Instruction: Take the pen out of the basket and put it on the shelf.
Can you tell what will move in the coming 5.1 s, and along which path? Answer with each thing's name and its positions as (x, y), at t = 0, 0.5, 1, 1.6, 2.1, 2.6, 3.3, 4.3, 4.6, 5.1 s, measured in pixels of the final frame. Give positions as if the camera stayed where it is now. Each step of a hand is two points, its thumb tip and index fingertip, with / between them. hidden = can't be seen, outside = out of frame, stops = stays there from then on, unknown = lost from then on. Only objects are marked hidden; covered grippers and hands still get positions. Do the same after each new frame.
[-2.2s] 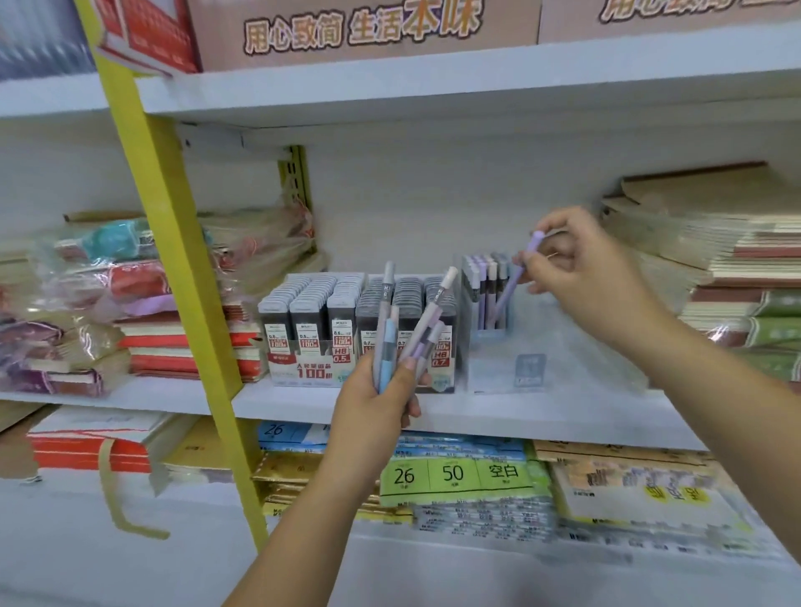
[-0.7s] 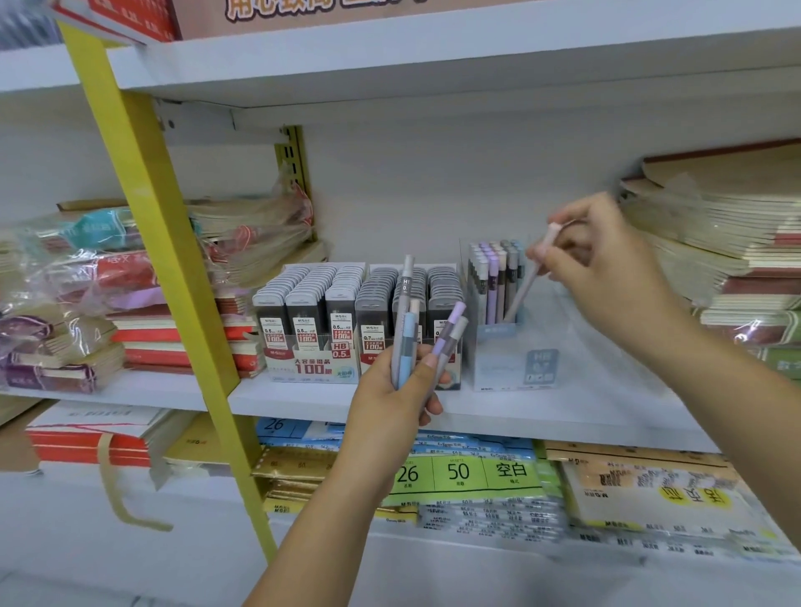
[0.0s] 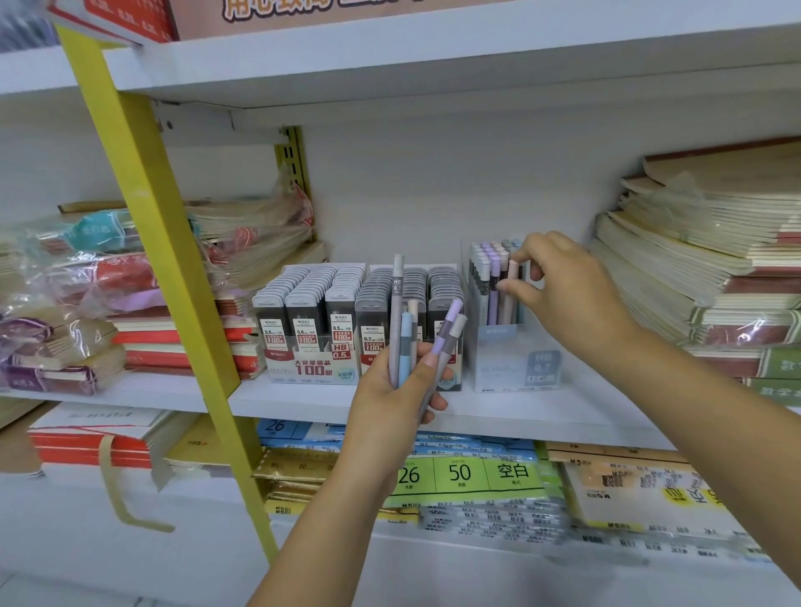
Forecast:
pale pink pen: (511, 292) (505, 272) (505, 272) hidden hidden hidden hidden hidden hidden hidden
purple pen: (439, 342) (466, 340) (514, 277) (493, 294) (507, 282) stops
gray pen: (444, 353) (467, 358) (440, 347) (439, 341) (465, 334) (540, 274) (519, 290) hidden hidden hidden
pale pink pen: (413, 328) (436, 323) (409, 326) (407, 327) (433, 317) (432, 325) (430, 327) (545, 254) (523, 285) (515, 290)
light gray pen: (397, 315) (421, 308) (395, 316) (392, 317) (415, 302) (416, 311) (414, 314) stops
light blue pen: (404, 350) (428, 346) (403, 350) (400, 351) (425, 336) (421, 342) stops
left hand: (432, 348)/(441, 346) (454, 349)/(461, 346) (422, 352)/(430, 345) (425, 353)/(433, 348) (452, 341)/(462, 336) (441, 343)/(450, 346) (439, 349)/(449, 344) (443, 353)/(457, 344) (440, 350)/(448, 343) (431, 352)/(446, 344)
right hand: (502, 281)/(516, 265) (475, 294)/(465, 285) (532, 236)/(521, 222) (483, 278)/(500, 268) (468, 308)/(461, 285) (547, 236)/(558, 218) (504, 272)/(526, 257) (579, 222)/(580, 208) (522, 261)/(522, 261) (495, 275)/(522, 253)

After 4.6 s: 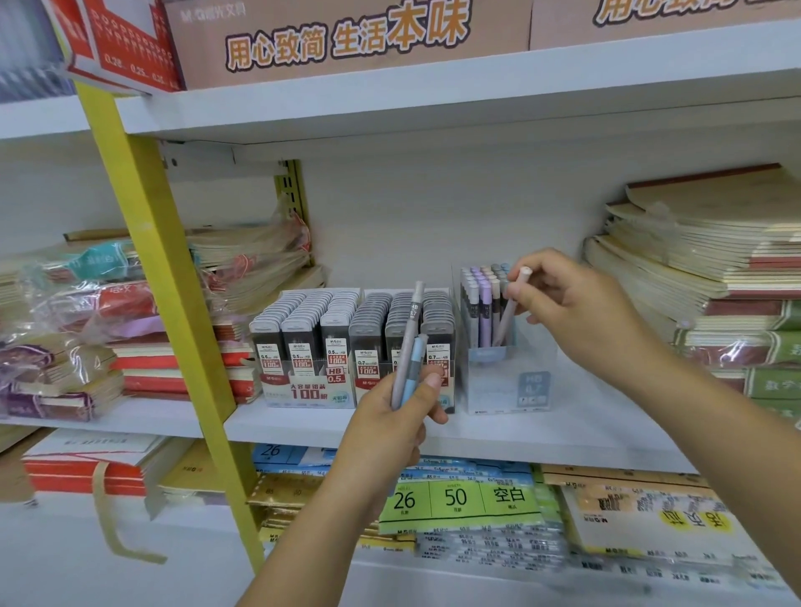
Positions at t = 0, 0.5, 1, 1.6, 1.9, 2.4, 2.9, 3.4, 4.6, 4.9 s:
gray pen: hidden hidden (451, 365) (558, 270) (528, 313) (514, 317) hidden hidden hidden hidden
light gray pen: (409, 340) (409, 343) (445, 342) (443, 342) (440, 343) (435, 343) (470, 345) (491, 313) (478, 315) (478, 315)
light blue pen: (414, 368) (414, 367) (433, 409) hidden hidden hidden hidden (433, 370) (493, 357) (567, 272)
left hand: (431, 373)/(440, 366) (423, 375)/(438, 367) (463, 377)/(484, 382) (452, 373)/(477, 367) (448, 374)/(468, 366) (443, 375)/(467, 368) (471, 385)/(490, 376) (435, 388)/(449, 393) (481, 386)/(495, 374) (471, 375)/(469, 333)
right hand: (508, 286)/(508, 286) (484, 299)/(509, 278) (461, 340)/(451, 333) (597, 227)/(610, 211) (528, 285)/(536, 275) (502, 303)/(515, 287) (485, 304)/(482, 274) (485, 302)/(490, 279) (504, 326)/(493, 315) (580, 238)/(584, 234)

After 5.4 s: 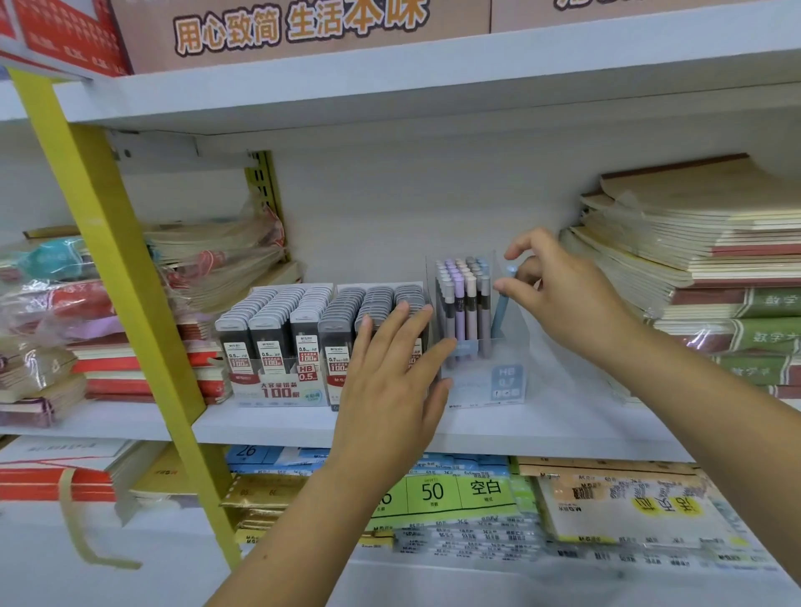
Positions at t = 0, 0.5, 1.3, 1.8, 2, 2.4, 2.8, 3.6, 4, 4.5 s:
light blue pen: hidden hidden hidden outside outside outside outside outside (456, 538) (444, 500)
light blue pen: hidden hidden hidden outside outside outside outside outside (453, 511) (437, 475)
pale pink pen: hidden hidden hidden outside outside outside outside (469, 560) (460, 481) (421, 427)
light blue pen: hidden hidden hidden hidden hidden outside outside (443, 541) (423, 456) (401, 424)
gray pen: hidden hidden hidden hidden hidden outside outside (454, 545) (443, 460) (413, 421)
purple pen: hidden hidden outside outside outside outside outside (407, 581) (413, 518) (387, 486)
left hand: (441, 379)/(445, 339) (444, 375)/(451, 336) outside outside outside outside outside outside/(441, 575) (430, 524)/(447, 528) (413, 491)/(426, 482)
right hand: (493, 280)/(508, 262) (506, 272)/(497, 268) outside outside outside outside outside (452, 579)/(464, 554) (447, 493)/(454, 468) (464, 458)/(456, 438)

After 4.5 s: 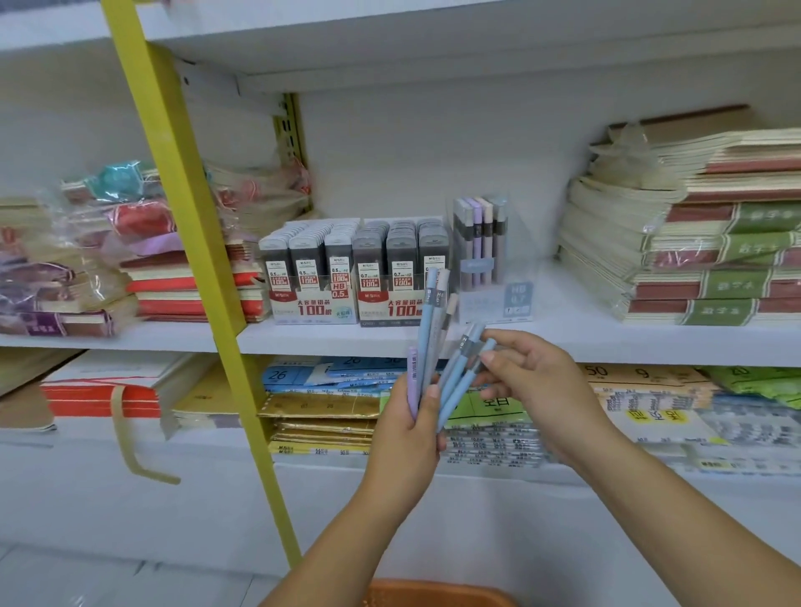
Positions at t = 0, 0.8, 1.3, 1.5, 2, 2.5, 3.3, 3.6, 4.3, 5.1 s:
light blue pen: (463, 386) (515, 222) (512, 233) (511, 244) hidden hidden hidden hidden hidden hidden
light blue pen: (456, 373) (455, 282) (458, 280) (462, 282) (466, 284) (531, 206) (512, 244) (510, 245) (504, 248) hidden
light gray pen: (452, 359) (450, 274) (452, 273) (455, 275) (460, 278) (460, 271) (458, 273) (460, 271) (492, 219) (467, 246)
pale pink pen: (443, 330) (438, 247) (440, 247) (444, 249) (452, 249) (447, 248) (444, 250) (446, 246) (417, 249) (416, 254)
light blue pen: (425, 328) (420, 243) (421, 243) (425, 245) (434, 244) (429, 243) (424, 245) (423, 243) (395, 245) (394, 249)
gray pen: (436, 325) (429, 243) (430, 243) (434, 245) (443, 244) (438, 243) (434, 245) (433, 243) (406, 245) (403, 248)
purple pen: (413, 379) (410, 297) (412, 295) (415, 295) (420, 297) (417, 295) (413, 296) (411, 296) (387, 294) (384, 297)
left hand: (435, 382)/(447, 376) (429, 298)/(439, 295) (430, 297)/(442, 296) (435, 298)/(447, 298) (443, 299)/(456, 295) (435, 298)/(446, 321) (432, 301)/(443, 324) (433, 299)/(445, 324) (409, 297)/(425, 310) (407, 300)/(422, 319)
right hand: (481, 354)/(474, 337) (514, 194)/(518, 180) (501, 211)/(517, 195) (510, 213)/(518, 208) (477, 262)/(475, 226) (555, 172)/(579, 144) (507, 228)/(513, 210) (502, 223)/(495, 210) (492, 197)/(504, 181) (464, 230)/(463, 208)

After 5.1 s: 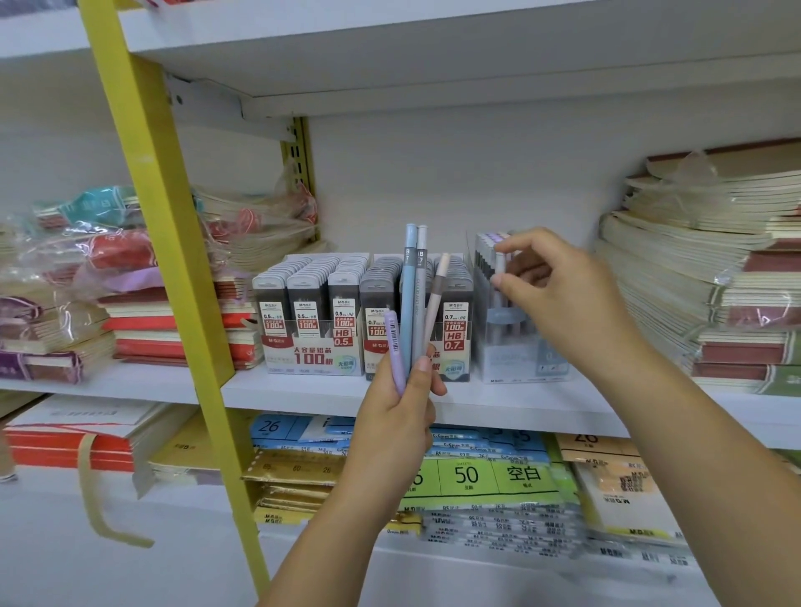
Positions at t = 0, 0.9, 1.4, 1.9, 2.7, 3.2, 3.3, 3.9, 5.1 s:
pale pink pen: (434, 300) (522, 290) (547, 283) (524, 293) stops
light blue pen: (408, 293) (445, 289) (432, 294) (436, 298) (530, 244) (573, 281) (570, 280) (549, 293) hidden
gray pen: (419, 293) (458, 291) (438, 314) (443, 316) (462, 334) (464, 304) (465, 303) (466, 291) (548, 283)
purple pen: hidden (442, 272) (427, 279) (434, 279) (449, 341) (451, 311) (451, 310) (451, 305) (438, 307)
purple pen: (396, 350) (413, 348) (401, 348) (403, 349) (424, 359) (424, 349) (422, 350) (421, 344) (409, 346)
left hand: (422, 355)/(440, 378) (450, 355)/(481, 366) (434, 356)/(455, 347) (437, 359)/(460, 348) (450, 368)/(474, 366) (449, 360)/(469, 351) (448, 359)/(469, 351) (452, 354)/(474, 346) (436, 353)/(457, 340)
right hand: (492, 273)/(491, 247) (554, 231)/(556, 210) (547, 252)/(544, 236) (513, 266)/(522, 247) (564, 218)/(571, 195) (570, 247)/(558, 221) (565, 248)/(556, 219) (547, 243)/(559, 215) (551, 256)/(562, 220)

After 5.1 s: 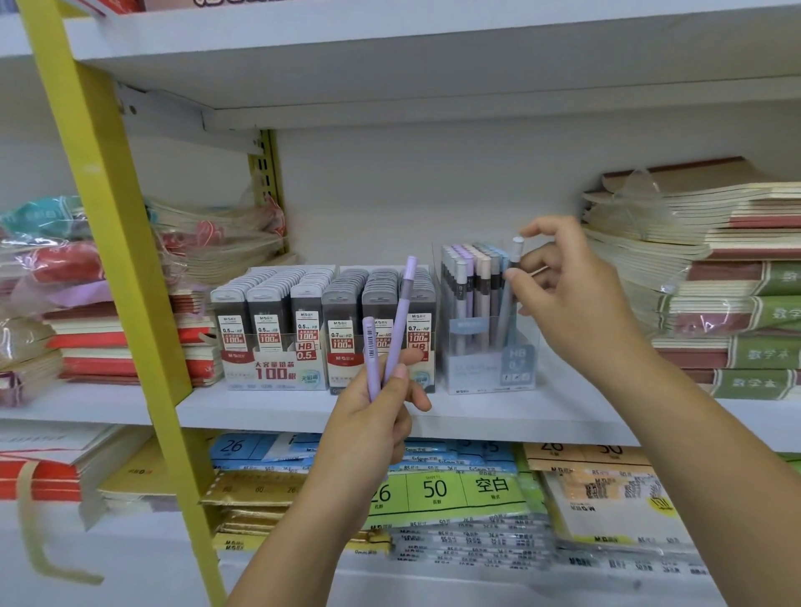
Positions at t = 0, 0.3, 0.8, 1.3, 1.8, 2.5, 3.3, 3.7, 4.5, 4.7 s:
purple pen: (400, 318) (409, 320) (438, 325) (517, 269) (485, 294) (471, 302) (471, 302) hidden hidden hidden
purple pen: (372, 358) (378, 360) (402, 364) (380, 371) (379, 374) (390, 372) (418, 402) (473, 361) (482, 290) (482, 290)
left hand: (399, 365)/(420, 352) (407, 369)/(430, 354) (429, 373)/(457, 362) (403, 379)/(429, 379) (401, 381)/(428, 381) (413, 381)/(441, 387) (372, 380)/(382, 381) (419, 325)/(417, 297) (404, 326)/(399, 278) (403, 326)/(399, 278)
right hand: (509, 267)/(518, 232) (495, 285)/(495, 254) (443, 295)/(441, 259) (529, 243)/(527, 205) (487, 276)/(477, 246) (479, 273)/(474, 240) (452, 413)/(437, 400) (453, 329)/(451, 261) (481, 274)/(481, 233) (482, 272)/(479, 228)

